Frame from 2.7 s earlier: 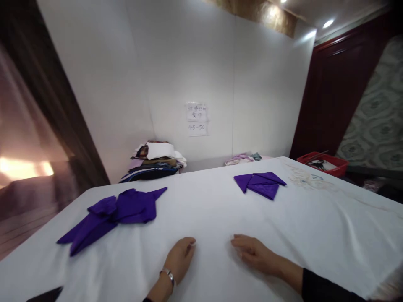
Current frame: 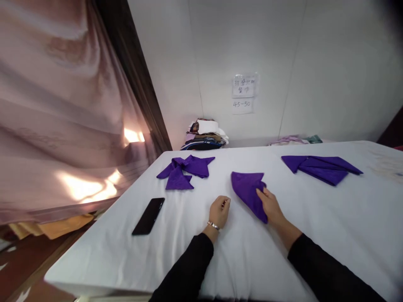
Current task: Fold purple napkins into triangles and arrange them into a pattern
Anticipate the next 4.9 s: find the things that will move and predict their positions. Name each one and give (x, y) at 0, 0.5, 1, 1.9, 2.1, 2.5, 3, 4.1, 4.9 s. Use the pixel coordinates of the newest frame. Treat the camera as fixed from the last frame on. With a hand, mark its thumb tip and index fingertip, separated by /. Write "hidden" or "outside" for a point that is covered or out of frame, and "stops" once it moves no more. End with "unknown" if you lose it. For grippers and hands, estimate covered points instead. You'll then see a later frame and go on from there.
purple cloth napkin: (249, 191) (246, 201) (241, 193) (238, 198) (237, 200) (240, 209) (240, 209) (237, 206) (238, 196)
left hand: (230, 200)/(232, 202) (233, 199)/(234, 203) (232, 200)/(237, 198) (211, 190)/(211, 189) (210, 192)/(210, 193) (219, 198)/(213, 197) (220, 204)/(221, 198) (247, 203)/(250, 202) (207, 174)/(204, 173)
right hand: (255, 190)/(251, 187) (239, 214)/(233, 204) (238, 213)/(237, 195) (266, 186)/(264, 186) (265, 189)/(265, 192) (264, 195)/(265, 199) (264, 194)/(268, 200) (258, 201)/(257, 201) (318, 177)/(310, 175)

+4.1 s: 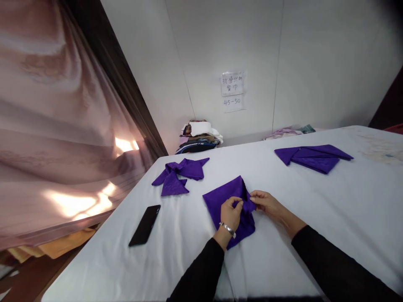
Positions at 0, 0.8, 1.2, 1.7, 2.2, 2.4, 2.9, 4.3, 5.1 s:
purple cloth napkin: (230, 206) (228, 196) (226, 198) (248, 196) (241, 207) (237, 206) (240, 212) (248, 227) (245, 195)
left hand: (240, 201)/(243, 200) (194, 178)/(192, 177) (191, 177)/(189, 177) (183, 179)/(182, 178) (201, 187)/(201, 186) (202, 192)/(203, 192) (212, 219)/(208, 204) (190, 273)/(191, 282) (202, 182)/(203, 184)
right hand: (250, 199)/(250, 199) (304, 170)/(297, 168) (271, 225)/(259, 206) (296, 163)/(294, 160) (256, 182)/(249, 175) (245, 190)/(235, 178) (282, 189)/(281, 191) (351, 238)/(343, 234) (276, 175)/(278, 176)

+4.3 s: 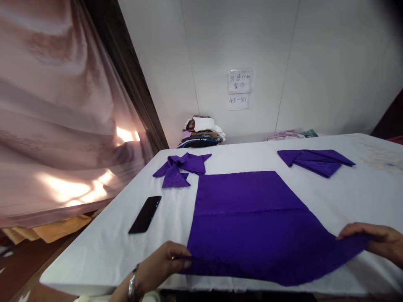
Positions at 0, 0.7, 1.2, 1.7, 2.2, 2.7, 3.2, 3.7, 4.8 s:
purple cloth napkin: (252, 222) (247, 192) (244, 194) stops
left hand: (192, 262)/(192, 270) (204, 177)/(205, 179) (202, 176)/(202, 179) (200, 176)/(196, 174) (221, 202)/(216, 191) (220, 195)/(213, 186) (218, 182)/(208, 178) (206, 179)/(196, 177) (235, 213)/(229, 199)
right hand: (352, 239)/(344, 236) (279, 175)/(280, 176) (277, 173)/(277, 173) (274, 173)/(273, 168) (257, 205)/(252, 192) (270, 198)/(267, 186) (243, 184)/(242, 176) (270, 177)/(272, 171) (251, 219)/(246, 202)

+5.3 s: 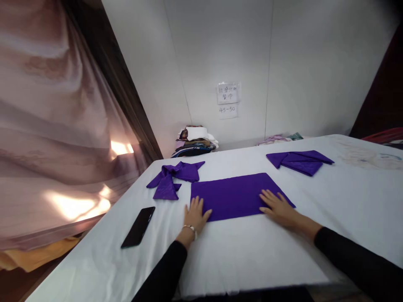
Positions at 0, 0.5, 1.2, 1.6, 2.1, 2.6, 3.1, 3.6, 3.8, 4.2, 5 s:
purple cloth napkin: (234, 196) (234, 196) (234, 196) (234, 196) (234, 196) (234, 196) (235, 199) (241, 200) (241, 203) stops
left hand: (210, 211)/(203, 200) (201, 199)/(193, 193) (202, 187)/(196, 183) (193, 197)/(187, 192) (215, 207)/(208, 198) (197, 209)/(192, 201) (198, 209)/(189, 202) (204, 209)/(195, 199) (206, 213)/(199, 202) (206, 211)/(199, 201) (193, 209)/(193, 204)
right hand: (260, 210)/(259, 196) (249, 194)/(248, 185) (257, 179)/(259, 173) (277, 188)/(276, 183) (242, 209)/(240, 195) (274, 203)/(275, 192) (251, 219)/(246, 206) (218, 242)/(214, 213) (212, 241)/(209, 212) (214, 246)/(210, 215) (219, 240)/(206, 223)

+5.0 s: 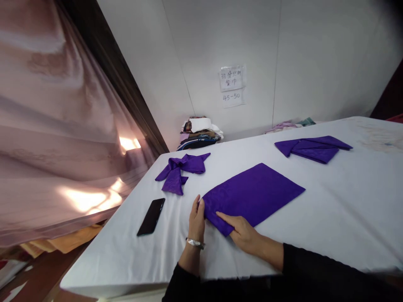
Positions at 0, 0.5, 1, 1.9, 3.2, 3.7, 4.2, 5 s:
purple cloth napkin: (249, 195) (258, 191) (264, 189) (268, 188) (268, 184) (266, 180) (269, 180) (266, 179)
left hand: (201, 199)/(200, 195) (216, 164)/(216, 159) (247, 194)/(246, 184) (250, 168)/(245, 165) (258, 188)/(257, 179) (284, 195)/(269, 179) (260, 183)/(259, 181) (289, 181)/(284, 176)
right hand: (228, 229)/(214, 213) (256, 184)/(250, 183) (284, 181)/(281, 180) (289, 176)/(294, 166) (292, 179)/(288, 171) (275, 179)/(271, 174) (269, 175)/(265, 171) (269, 156)/(261, 163)

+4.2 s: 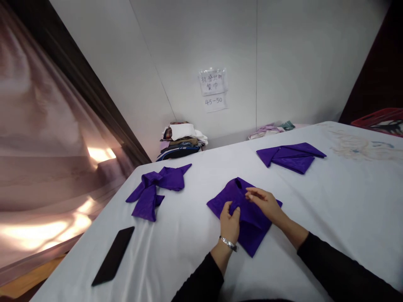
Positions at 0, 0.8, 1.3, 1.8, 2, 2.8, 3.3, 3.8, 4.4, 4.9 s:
left hand: (239, 207)/(238, 203) (268, 202)/(264, 195) (232, 211)/(227, 199) (231, 210)/(224, 199) (231, 211)/(224, 199) (228, 209)/(223, 197) (242, 227)/(236, 211) (234, 210)/(231, 199) (210, 194)/(205, 188) (230, 206)/(223, 195)
right hand: (248, 198)/(244, 192) (249, 171)/(242, 178) (251, 212)/(244, 198) (240, 211)/(236, 195) (230, 202)/(228, 189) unknown

